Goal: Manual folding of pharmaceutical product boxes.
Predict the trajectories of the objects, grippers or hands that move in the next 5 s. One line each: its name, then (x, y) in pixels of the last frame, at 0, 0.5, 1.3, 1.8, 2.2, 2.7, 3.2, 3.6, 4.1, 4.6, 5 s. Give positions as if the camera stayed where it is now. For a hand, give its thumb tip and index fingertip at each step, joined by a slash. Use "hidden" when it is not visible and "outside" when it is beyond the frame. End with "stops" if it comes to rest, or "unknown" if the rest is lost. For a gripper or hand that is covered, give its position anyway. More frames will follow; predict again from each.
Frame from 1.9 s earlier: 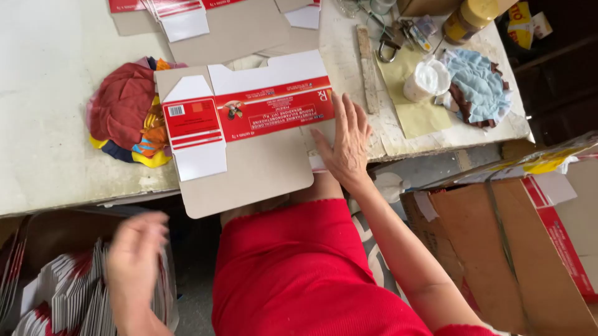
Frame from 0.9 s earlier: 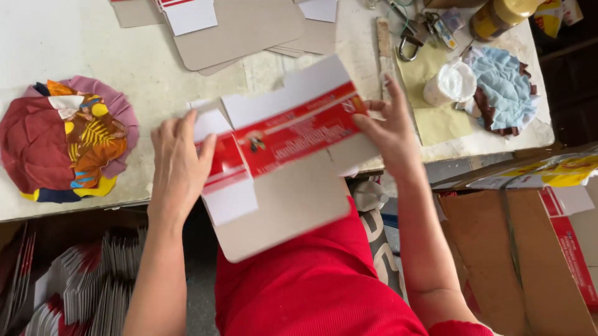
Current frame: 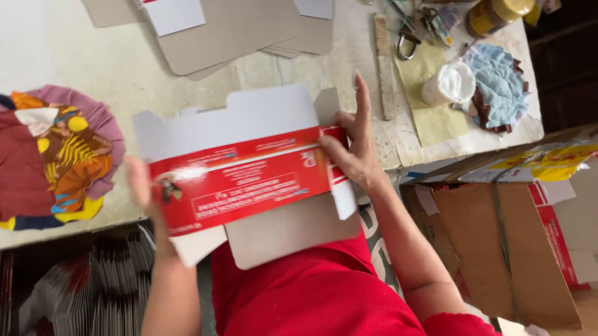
red and white medicine carton: (252, 177) (280, 161) (291, 164) (284, 167) (281, 173) (257, 184) (252, 191) (263, 194) (275, 198) (250, 203) (245, 161)
left hand: (139, 158)/(174, 148) (198, 163)/(170, 125) (244, 172)/(205, 141) (243, 178)/(202, 142) (245, 176)/(198, 159) (245, 182)/(208, 150) (238, 124)/(249, 95) (290, 190)/(276, 200) (292, 179)/(277, 178) (222, 176)/(218, 184) (221, 132)/(231, 114)
right hand: (324, 130)/(365, 73) (329, 138)/(346, 85) (483, 94)/(472, 64) (377, 105)/(359, 92) (290, 127)/(267, 108) (303, 130)/(295, 92) (297, 168)/(297, 85) (253, 124)/(218, 52) (253, 144)/(198, 80) (310, 130)/(312, 82) (280, 97)/(291, 43)

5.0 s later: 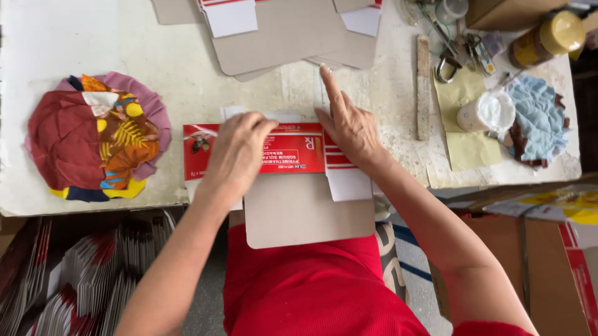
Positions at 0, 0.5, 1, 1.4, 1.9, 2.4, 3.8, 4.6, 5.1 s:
red and white medicine carton: (285, 168) (289, 171) (207, 166) stops
red and white medicine carton: (278, 30) (281, 6) (298, 169) (304, 178) (322, 170) (294, 173) (307, 181) (311, 181) (303, 182)
left hand: (261, 138)/(272, 123) (289, 156)/(278, 121) (236, 140)/(238, 118) (256, 152)/(248, 116) (238, 147)/(229, 115) (187, 135)/(207, 111) (283, 197)/(234, 146) (284, 195)/(239, 156) (279, 192)/(236, 170)
right hand: (320, 113)/(339, 66) (309, 64)/(289, 29) (315, 186)/(336, 129) (374, 150)/(425, 104) (437, 117)/(438, 74) (365, 117)/(371, 80) (402, 132)/(407, 102) (518, 141)/(499, 119) (247, 139)/(229, 131)

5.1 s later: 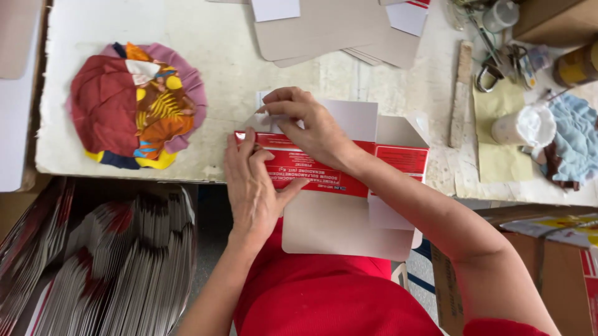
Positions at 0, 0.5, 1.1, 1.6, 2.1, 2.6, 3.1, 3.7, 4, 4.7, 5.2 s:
red and white medicine carton: (332, 173) (325, 168) (347, 178) (338, 186) (333, 193) (311, 175) (311, 172) (219, 161) stops
red and white medicine carton: (322, 24) (322, 24) (322, 24) (322, 24) (322, 24) (322, 24) (316, 17) (321, 159) (321, 163) (340, 167) (345, 162)
left hand: (305, 180)/(266, 152) (307, 182)/(269, 146) (330, 126)/(343, 107) (345, 184)/(324, 192) (318, 159)/(308, 162) (270, 142)/(307, 107) (319, 143)/(294, 96) (260, 144)/(254, 122) (241, 111)/(236, 78) (278, 127)/(259, 89) (248, 118)/(247, 80)
right hand: (280, 122)/(264, 112) (375, 131)/(380, 105) (415, 154)/(459, 105) (333, 147)/(314, 70) (415, 143)/(389, 89) (359, 123)/(354, 84) (338, 58)/outside (345, 184)/(385, 116) (330, 175)/(369, 122) (451, 140)/(497, 94) (462, 130)/(472, 79)

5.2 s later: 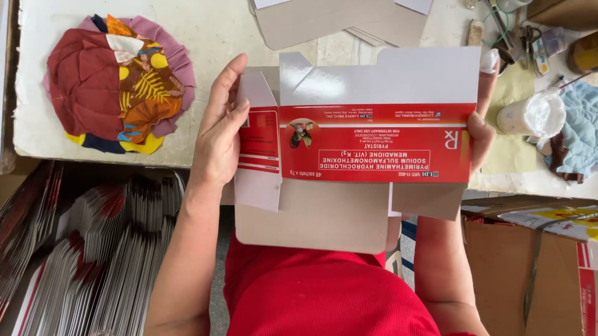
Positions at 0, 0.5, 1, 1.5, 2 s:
red and white medicine carton: (346, 151) (326, 151) (334, 127) stops
left hand: (242, 100)/(242, 58) (280, 127)/(273, 88) (267, 141)/(261, 113) (273, 159)/(259, 109) (289, 156)/(268, 105)
right hand: (474, 119)/(487, 63) (427, 145)/(479, 101) (336, 135)/(370, 88) (334, 136)/(371, 87) (334, 135)/(372, 84)

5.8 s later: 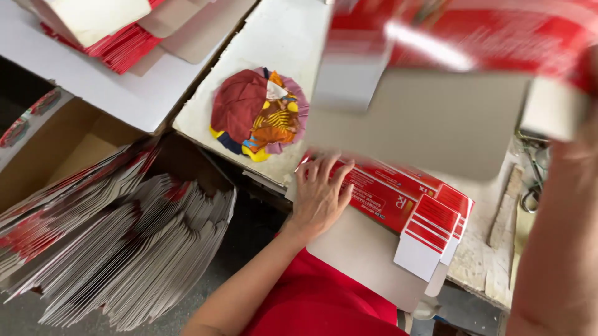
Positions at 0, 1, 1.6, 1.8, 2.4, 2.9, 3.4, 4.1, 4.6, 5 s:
red and white medicine carton: (448, 61) (322, 96) hidden hidden hidden hidden hidden hidden hidden hidden
red and white medicine carton: hidden (454, 72) (454, 72) (454, 72) (454, 72) (461, 85) (392, 194) (467, 236) (408, 205) (406, 202)
left hand: (348, 186)/(348, 161) (274, 146)/(269, 135) unknown
right hand: (555, 67)/(564, 35) (449, 147)/(489, 142) (447, 139)/(480, 127) (447, 139)/(476, 122) (439, 118)/(507, 70) (436, 109)/(445, 76) (462, 212)/(528, 200) outside (497, 232)/(529, 222) (431, 228)/(505, 226)

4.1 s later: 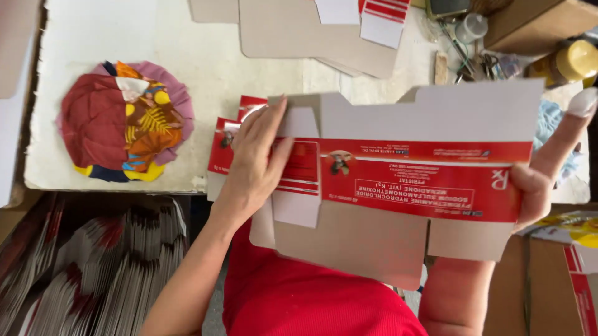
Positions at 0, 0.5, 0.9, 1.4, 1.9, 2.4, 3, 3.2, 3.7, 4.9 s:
red and white medicine carton: (383, 182) (320, 166) (321, 158) (321, 166) (297, 168) (311, 164) (331, 168) (317, 173) (320, 168) (315, 174)
left hand: (290, 141)/(282, 99) (237, 106)/(257, 98) (232, 95)/(271, 87) (257, 140)/(233, 98) (222, 138)/(185, 96) (275, 167)/(234, 116) (286, 171)/(257, 123) (284, 174)/(253, 127) (287, 169)/(254, 145) (333, 170)/(315, 153)
right hand: (530, 166)/(594, 84) (421, 147)/(454, 110) (367, 158)/(434, 124) (377, 151)/(421, 108) (349, 156)/(380, 115) (360, 152)/(413, 102) (436, 143)/(412, 117) (436, 137)/(415, 129) (362, 130)/(347, 103) (359, 188)/(367, 110)

